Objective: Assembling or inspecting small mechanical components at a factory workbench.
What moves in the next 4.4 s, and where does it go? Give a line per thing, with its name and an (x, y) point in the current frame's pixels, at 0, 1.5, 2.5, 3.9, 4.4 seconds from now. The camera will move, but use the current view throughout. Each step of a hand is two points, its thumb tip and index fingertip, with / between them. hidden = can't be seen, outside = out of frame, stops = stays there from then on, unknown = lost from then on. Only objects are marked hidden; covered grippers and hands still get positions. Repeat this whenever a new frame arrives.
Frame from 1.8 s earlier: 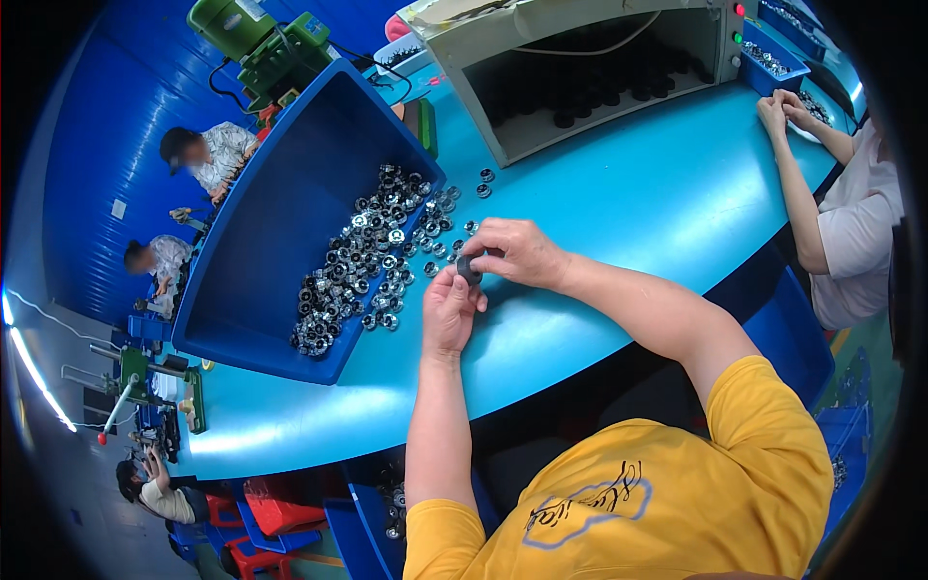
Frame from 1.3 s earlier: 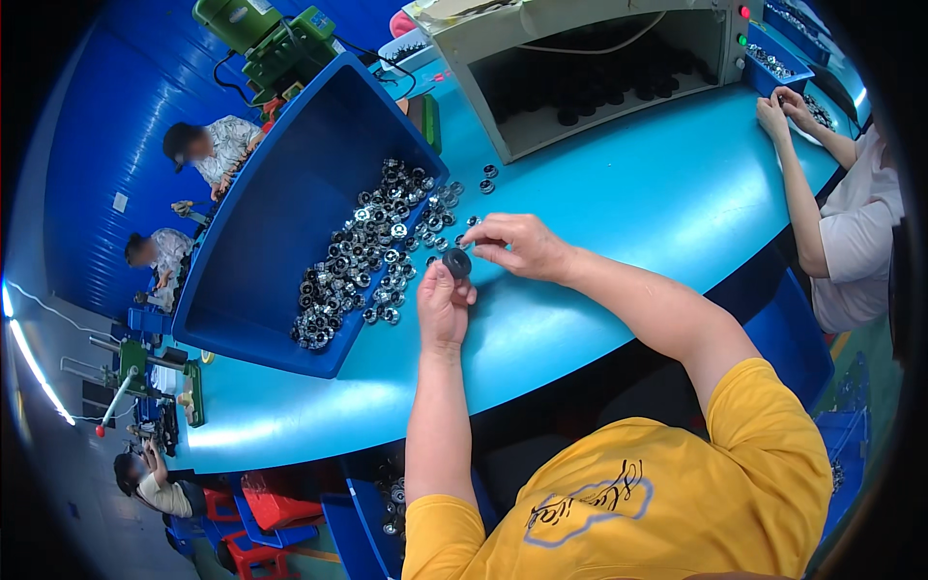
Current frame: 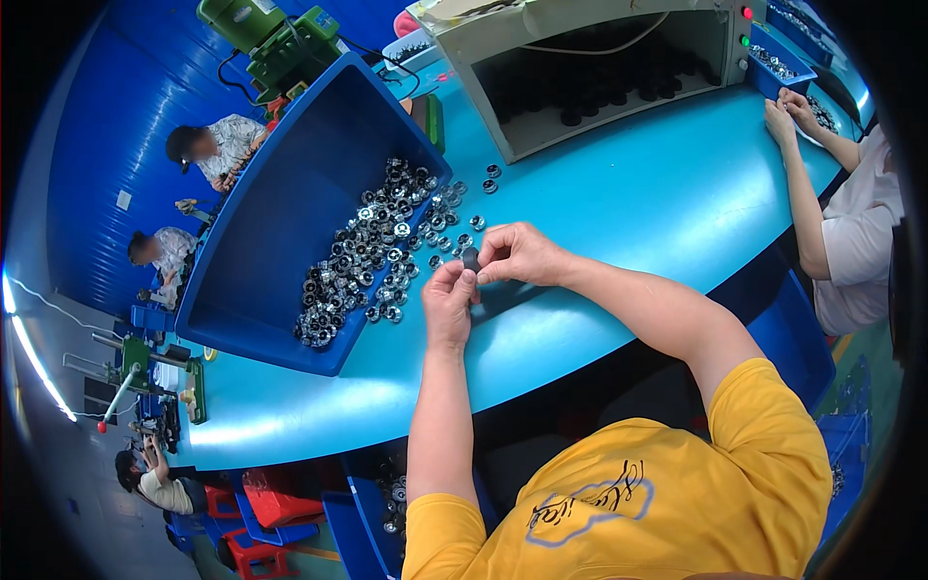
chrome wheel hub: (493, 171) (493, 171) (493, 171) (498, 173) (470, 243)
left hand: (469, 271)/(470, 266) (456, 268)/(462, 264) (457, 263)/(458, 256) (430, 261)/(445, 235) (437, 258)/(449, 242)
right hand: (478, 281)/(487, 272) (481, 260)/(481, 247) (487, 265)/(477, 254) (509, 187)/(494, 174) (478, 238)/(463, 235)

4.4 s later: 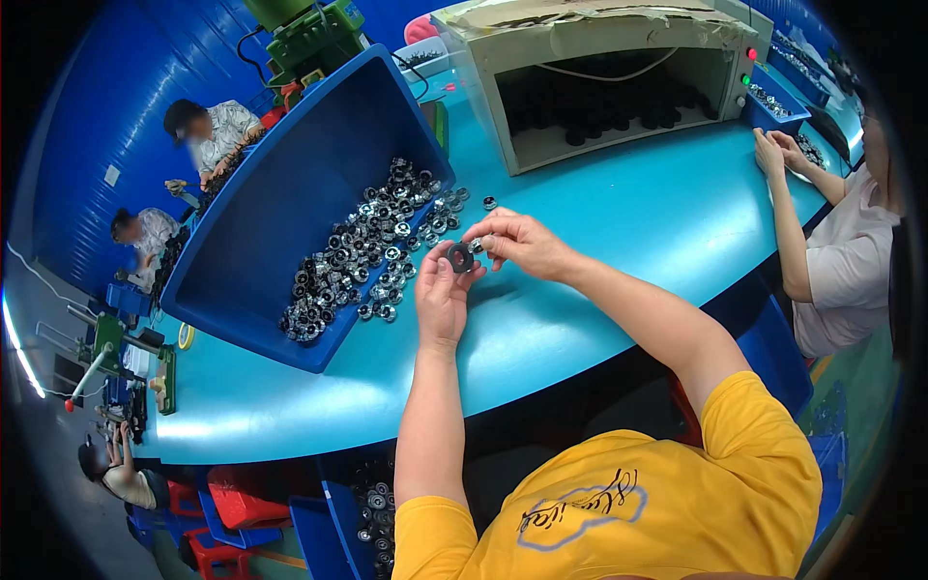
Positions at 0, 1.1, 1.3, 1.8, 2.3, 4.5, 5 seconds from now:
black rubber tire: (460, 258) (463, 259) (464, 258) (462, 268) (466, 274) (482, 268) (475, 271)
chrome wheel hub: (477, 245) (473, 260) (474, 261) hidden hidden (482, 267) (481, 267)
left hand: (441, 259)/(452, 244) (452, 259)/(462, 244) (460, 260)/(465, 243) (470, 266)/(466, 252) (468, 270)/(466, 255) (494, 281)/(482, 246) (476, 267)/(477, 252)
right hand: (484, 241)/(469, 238) (477, 272)/(473, 254) (479, 270)/(474, 254) (478, 270)/(470, 237) (475, 285)/(467, 265) (483, 256)/(481, 256) (481, 257)/(479, 260)

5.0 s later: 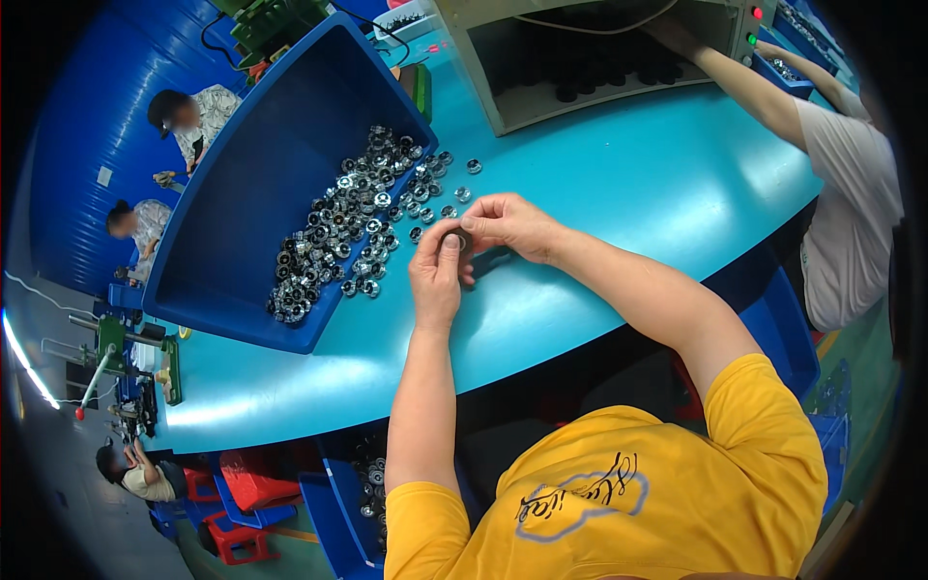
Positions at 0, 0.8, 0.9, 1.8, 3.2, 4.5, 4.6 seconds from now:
left hand: (457, 236)/(459, 220) (481, 246)/(460, 217) (479, 243)/(459, 216) (477, 246)/(456, 215) (465, 243)/(444, 217) (516, 245)/(516, 240) (516, 247)/(516, 242)
right hand: (462, 226)/(462, 228) (463, 227)/(460, 223) (465, 218)/(459, 220) (465, 214)/(459, 222) (459, 232)/(463, 234) (522, 96)/(517, 85) (515, 93)/(511, 81)

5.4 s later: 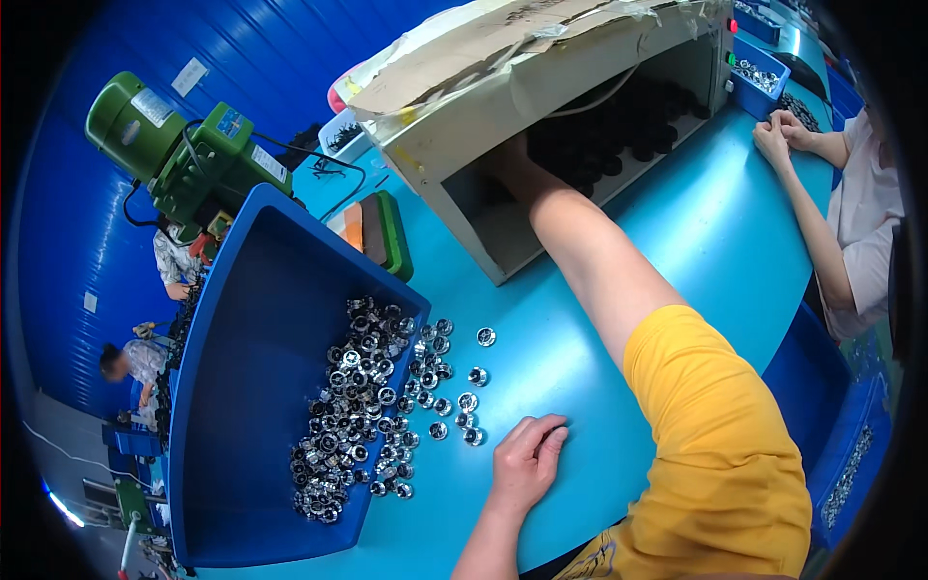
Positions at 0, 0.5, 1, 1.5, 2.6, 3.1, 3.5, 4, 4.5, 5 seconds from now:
black rubber tire: hidden hidden hidden hidden (500, 334) (483, 367) (481, 401) (479, 404) (453, 407) (465, 405)
chrome wheel hub: (486, 336) (486, 336) (486, 336) (486, 336) (486, 336) (486, 336) (486, 336) (486, 336) (476, 327) (487, 402)
bunch of black rubber tires: hidden hidden hidden (540, 291) (550, 303) (569, 299) stops
left hand: (563, 430)/(560, 421) (563, 427)/(562, 420) (584, 426)/(583, 417) (545, 415)/(544, 407) (544, 410)/(543, 402) (485, 408)/(481, 387) (484, 422)/(486, 414) (481, 425)/(483, 418) (439, 426)/(448, 413) (444, 427)/(458, 416)
right hand: (462, 147)/(467, 111) (465, 140)/(465, 118) (496, 123)/(496, 100) (531, 305)/(518, 286) (538, 310)/(530, 290) (501, 395)/(504, 374) (496, 431)/(496, 413) (496, 432)/(499, 419) (489, 341)/(470, 322) (488, 390)/(475, 395)

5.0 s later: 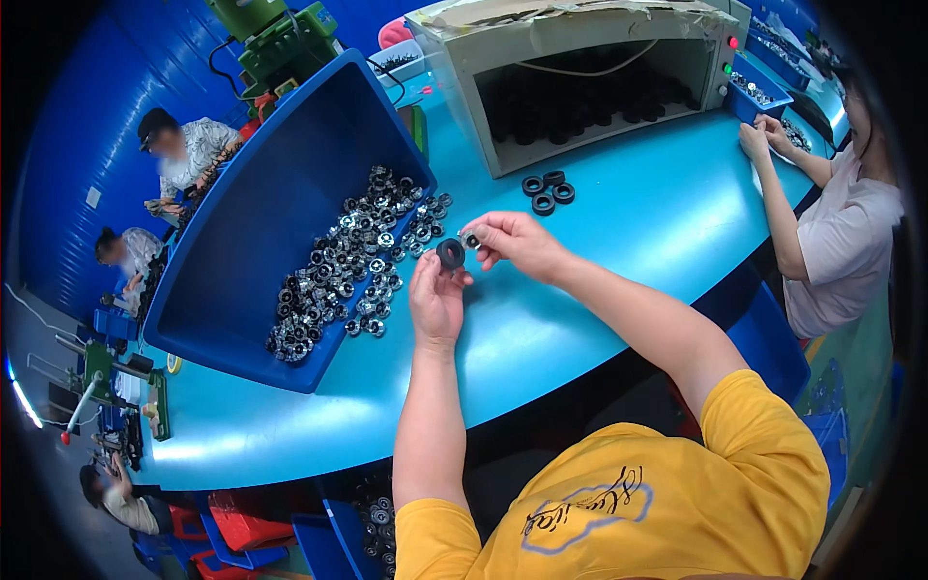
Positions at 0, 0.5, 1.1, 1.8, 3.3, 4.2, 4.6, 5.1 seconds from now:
black rubber tire: (451, 254) (458, 257) (456, 260) (456, 265) (461, 263) (457, 253) (454, 253) (441, 271)
chrome wheel hub: (471, 241) (466, 254) hidden hidden (465, 261) (460, 252) (459, 252) (446, 270)
left hand: (431, 260)/(444, 252) (440, 257)/(454, 249) (461, 260)/(457, 245) (459, 263)/(457, 244) (486, 270)/(463, 244) (463, 258)/(454, 239) (466, 262)/(444, 236) (456, 283)/(432, 259)
right hand: (475, 229)/(463, 237) (470, 246)/(465, 240) (469, 253)/(459, 244) (465, 265)/(461, 249) (470, 245)/(460, 248) (471, 257)/(463, 248) (467, 255)/(461, 251) (460, 263)/(456, 251)

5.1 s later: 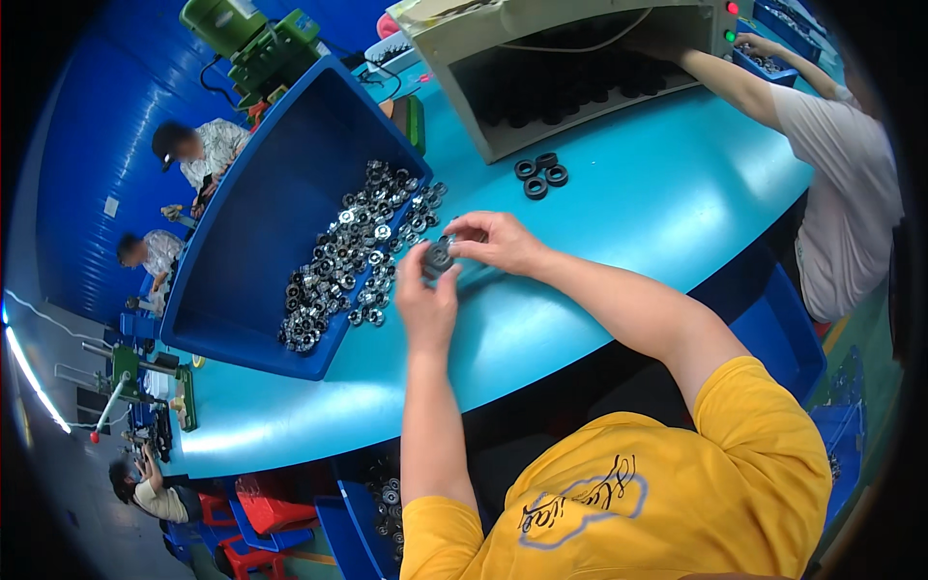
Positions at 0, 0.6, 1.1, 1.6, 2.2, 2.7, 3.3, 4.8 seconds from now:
black rubber tire: (535, 188) (542, 186) (454, 229) (450, 239) (444, 243) (441, 248) (441, 250) (447, 243)
left hand: (451, 270)/(426, 247) (381, 482)/(359, 471) (457, 243)/(454, 232) (451, 251)/(456, 246) (438, 252)/(447, 249) (425, 250)/(442, 247) (424, 251)/(441, 250) (450, 256)/(448, 255)
right hand: (454, 250)/(451, 238) (544, 193)/(548, 187) (461, 232)/(464, 236) (457, 244)/(460, 248) (454, 264)/(461, 252) (459, 267)/(449, 251) (456, 269)/(458, 256) (454, 260)/(464, 254)

